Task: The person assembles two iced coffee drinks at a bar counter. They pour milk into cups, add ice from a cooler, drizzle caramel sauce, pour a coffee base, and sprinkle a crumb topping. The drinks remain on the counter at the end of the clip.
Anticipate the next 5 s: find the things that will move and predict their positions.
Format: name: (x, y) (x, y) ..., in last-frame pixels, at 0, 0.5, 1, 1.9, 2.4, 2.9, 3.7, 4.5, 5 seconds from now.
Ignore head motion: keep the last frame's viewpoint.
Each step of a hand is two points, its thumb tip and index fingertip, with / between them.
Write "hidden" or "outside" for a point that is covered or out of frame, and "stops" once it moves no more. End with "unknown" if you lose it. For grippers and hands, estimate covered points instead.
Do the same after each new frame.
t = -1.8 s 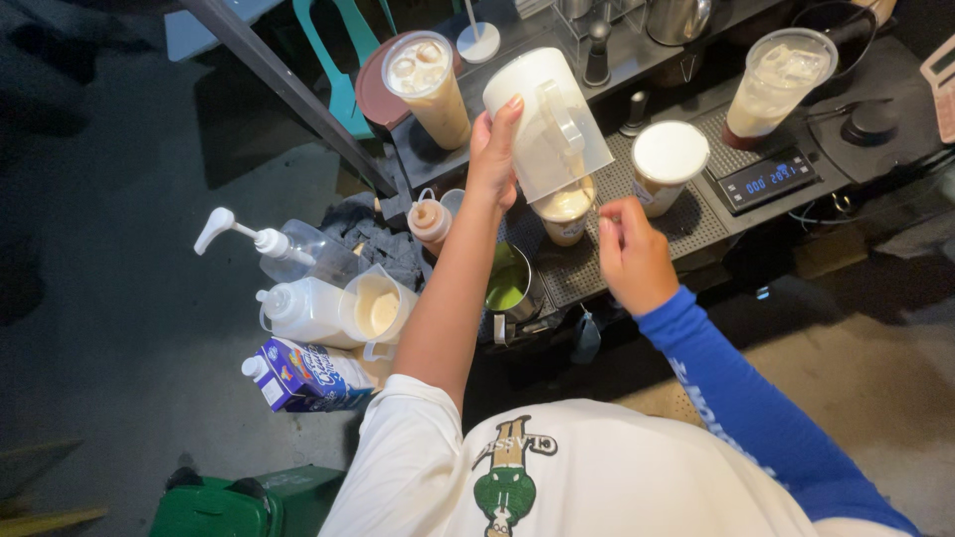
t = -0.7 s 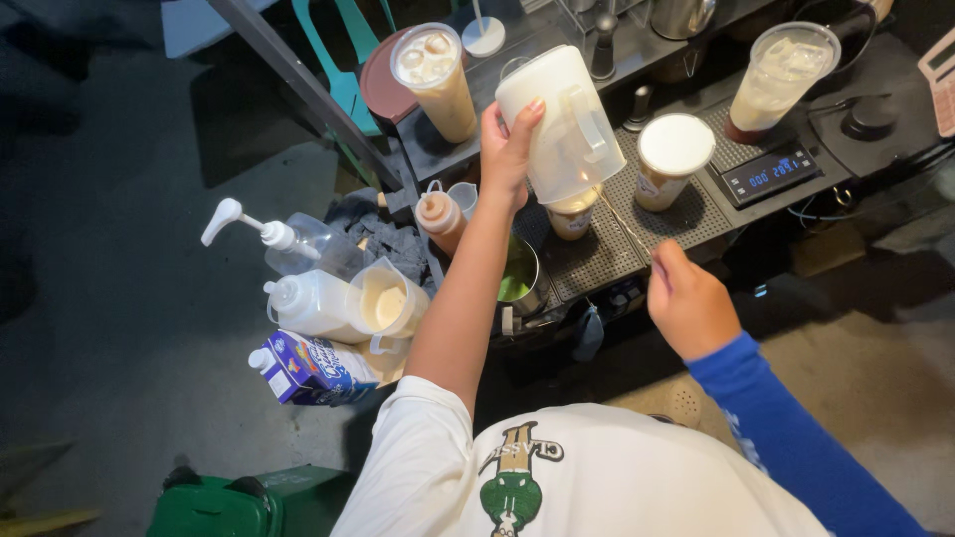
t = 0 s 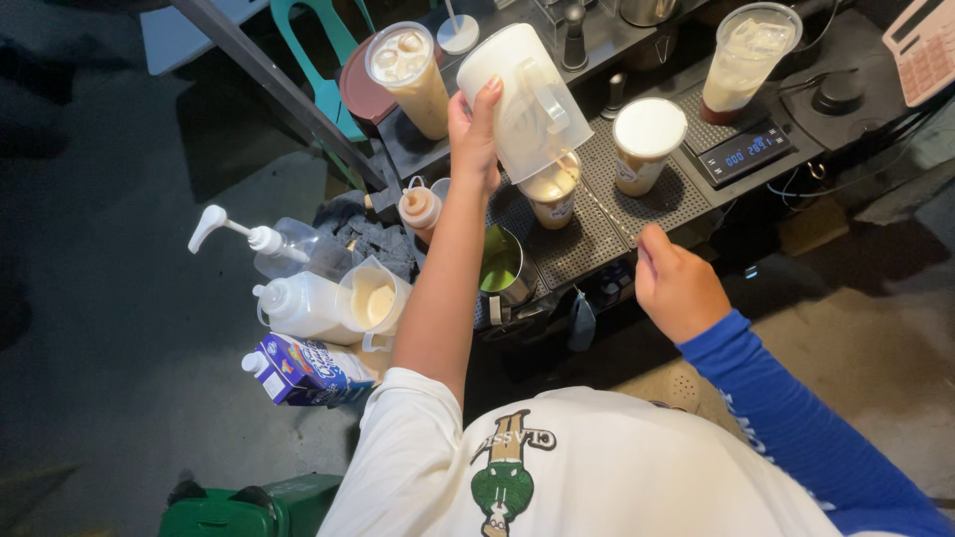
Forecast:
translucent plastic jug of cream foam: (524, 101) (531, 100) (545, 102) (540, 107) (533, 105) (534, 99) (528, 94) (524, 85) (517, 86)
long twisted metal bar spoon: (604, 209) (593, 175) (588, 186) (609, 203) (596, 217) (605, 190) (608, 203) stops
left hand: (491, 85)/(483, 80) (495, 83)/(492, 79) (507, 86)/(505, 76) (510, 90)/(500, 80) (503, 85)/(491, 83) (506, 76)/(489, 78) (494, 74)/(483, 76) (487, 69)/(476, 76) (475, 68)/(484, 70)
right hand: (640, 245)/(644, 239) (618, 203)/(620, 197) (609, 211)/(611, 205) (641, 232)/(644, 227) (638, 258)/(639, 249) (646, 238)/(646, 225) (660, 241)/(661, 235) (657, 243)/(657, 234) (656, 242)/(654, 231)

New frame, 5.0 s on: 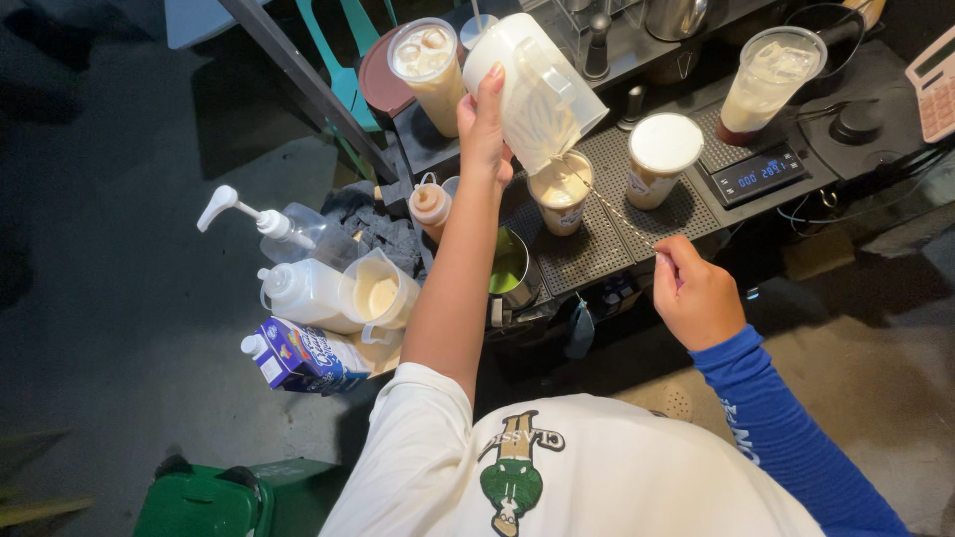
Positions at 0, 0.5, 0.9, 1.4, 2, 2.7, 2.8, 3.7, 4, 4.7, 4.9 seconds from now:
translucent plastic jug of cream foam: (534, 91) (500, 77) (455, 87) (574, 109) outside outside outside hidden hidden hidden hidden
long twisted metal bar spoon: (618, 213) (622, 214) (621, 208) (750, 189) outside hidden hidden hidden hidden hidden hidden
caramel sauce squeeze bottle: (433, 212) (433, 212) (433, 212) (433, 212) (433, 212) (433, 212) (433, 212) (433, 212) (433, 212) (448, 191) (455, 169)
left hand: (494, 70)/(502, 72) (448, 67)/(451, 62) (391, 87)/(426, 69) (494, 100)/(560, 79) outside outside outside outside/(952, 420) (825, 239)/(851, 232) (475, 191)/(423, 178) (483, 183)/(436, 151)
right hand: (661, 257)/(659, 246) (669, 258)/(668, 248) (670, 250)/(668, 240) (888, 260)/(883, 250) outside outside outside unknown

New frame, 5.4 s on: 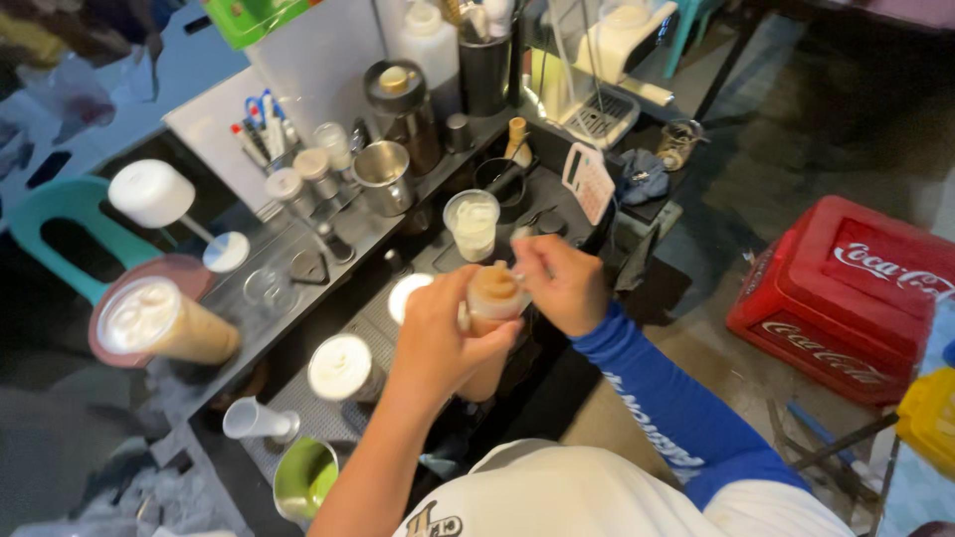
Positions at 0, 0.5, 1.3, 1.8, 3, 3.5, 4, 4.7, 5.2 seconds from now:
caramel sauce squeeze bottle: (489, 325) (590, 237) (384, 222) (381, 225) (388, 212) (387, 225) (411, 215) (418, 208) (289, 282)
left hand: (513, 327)/(483, 269) (571, 316)/(547, 239) (323, 307)/(357, 257) (325, 306)/(354, 260) (332, 295)/(363, 247) (326, 307)/(365, 253) (339, 295)/(385, 252) (338, 283)/(393, 241) (214, 387)/(275, 313)
right hand: (527, 258)/(525, 257) (608, 235)/(579, 229) (378, 283)/(384, 229) (371, 281)/(381, 234) (383, 269)/(391, 219) (385, 276)/(393, 222) (398, 273)/(407, 232) (403, 273)/(420, 214) (290, 341)/(289, 268)

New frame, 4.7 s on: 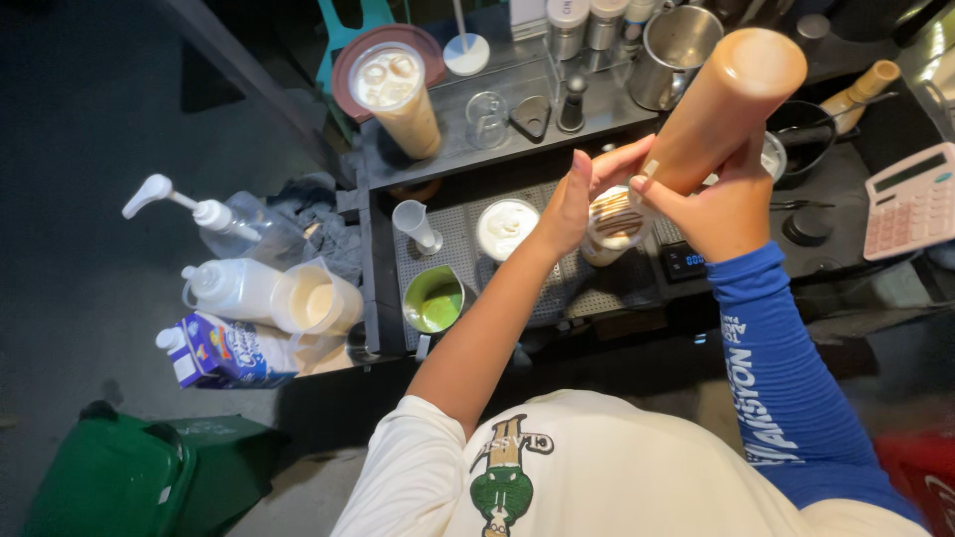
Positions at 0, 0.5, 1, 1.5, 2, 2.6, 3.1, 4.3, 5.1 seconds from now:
caramel sauce squeeze bottle: (716, 116) (532, 123) (524, 116) (543, 121) (525, 135) (539, 150) (539, 155) (365, 240) (390, 251)
left hand: (574, 152)/(647, 138) (421, 185)/(493, 145) (422, 177)/(486, 141) (428, 183)/(498, 149) (411, 179)/(490, 156) (424, 195)/(502, 169) (425, 205)/(499, 174) (397, 261)/(360, 210) (415, 264)/(381, 236)
right hand: (638, 180)/(708, 125) (494, 182)/(539, 106) (489, 171)/(529, 113) (499, 175)/(547, 126) (492, 186)/(541, 140) (503, 201)/(551, 154) (499, 216)/(547, 154) (395, 197)/(380, 183) (474, 231)/(441, 173)

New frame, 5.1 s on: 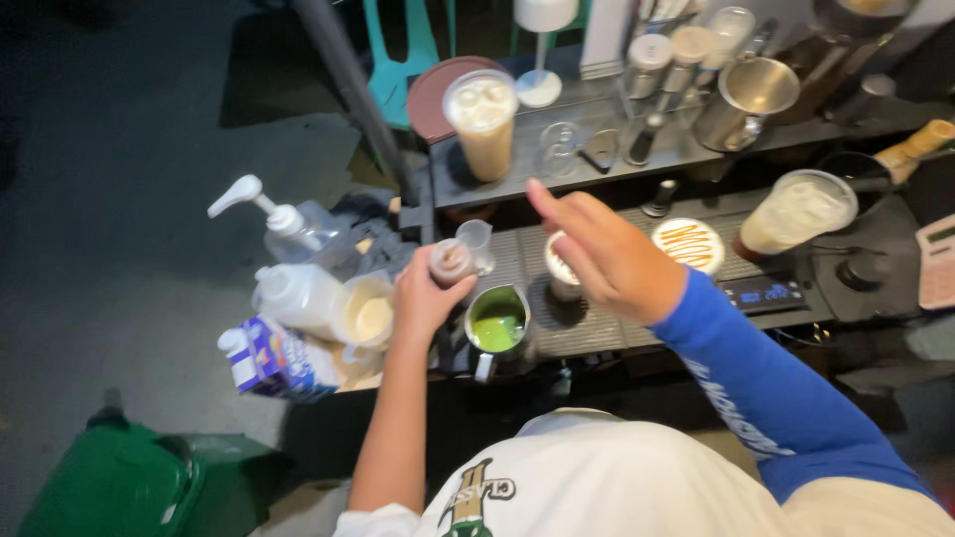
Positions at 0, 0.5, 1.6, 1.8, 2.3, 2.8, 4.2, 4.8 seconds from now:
tall clear cup of iced milk with red syrup: (795, 213) (795, 213) (937, 264) (954, 272) outside (848, 202) (791, 224) (791, 224)
clip-top glass jar of crumbs: hidden hidden hidden hidden (712, 203) (755, 319) (611, 354) (637, 428)
left hand: (473, 280)/(441, 251) (658, 226)/(640, 194) (710, 170)/(660, 163) (723, 176)/(691, 176) (739, 204)/(673, 181) (779, 357)/(724, 283) (639, 387)/(580, 324) (640, 485)/(623, 383)
right hand: (567, 245)/(542, 187) (910, 225)/(917, 239) (890, 294)/outside (909, 301)/outside (911, 276)/outside (812, 230)/(900, 153) (635, 372)/(642, 336) (654, 409)/(628, 397)

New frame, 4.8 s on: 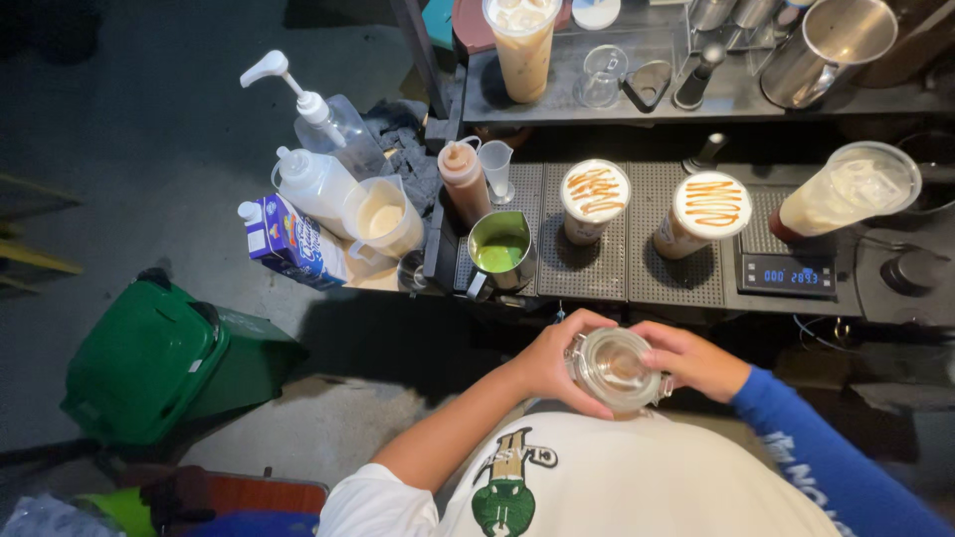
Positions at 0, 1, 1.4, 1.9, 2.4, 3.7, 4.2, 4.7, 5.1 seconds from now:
clip-top glass jar of crumbs: (619, 370) (636, 377) (636, 374) (648, 335) (652, 322) (654, 309) (577, 332) (571, 327) (605, 310)
small white measuring spoon: hidden (640, 393) (649, 366) (660, 332) (745, 221) (663, 301) (630, 193) (614, 179) (618, 313)
left hand: (605, 416)/(615, 324) (614, 398)/(634, 318) (623, 362)/(642, 300) (618, 308)/(647, 253) (620, 290)/(637, 252) (620, 272)/(647, 232) (526, 306)/(541, 269) (518, 306)/(541, 260) (595, 277)/(612, 236)
right hand: (642, 357)/(621, 344) (691, 381)/(675, 379) (665, 382)/(662, 368) (695, 330)/(698, 340) (775, 243)/(774, 244) (700, 285)/(695, 299) (658, 202)/(663, 203) (643, 216)/(640, 201) (648, 323)/(649, 317)

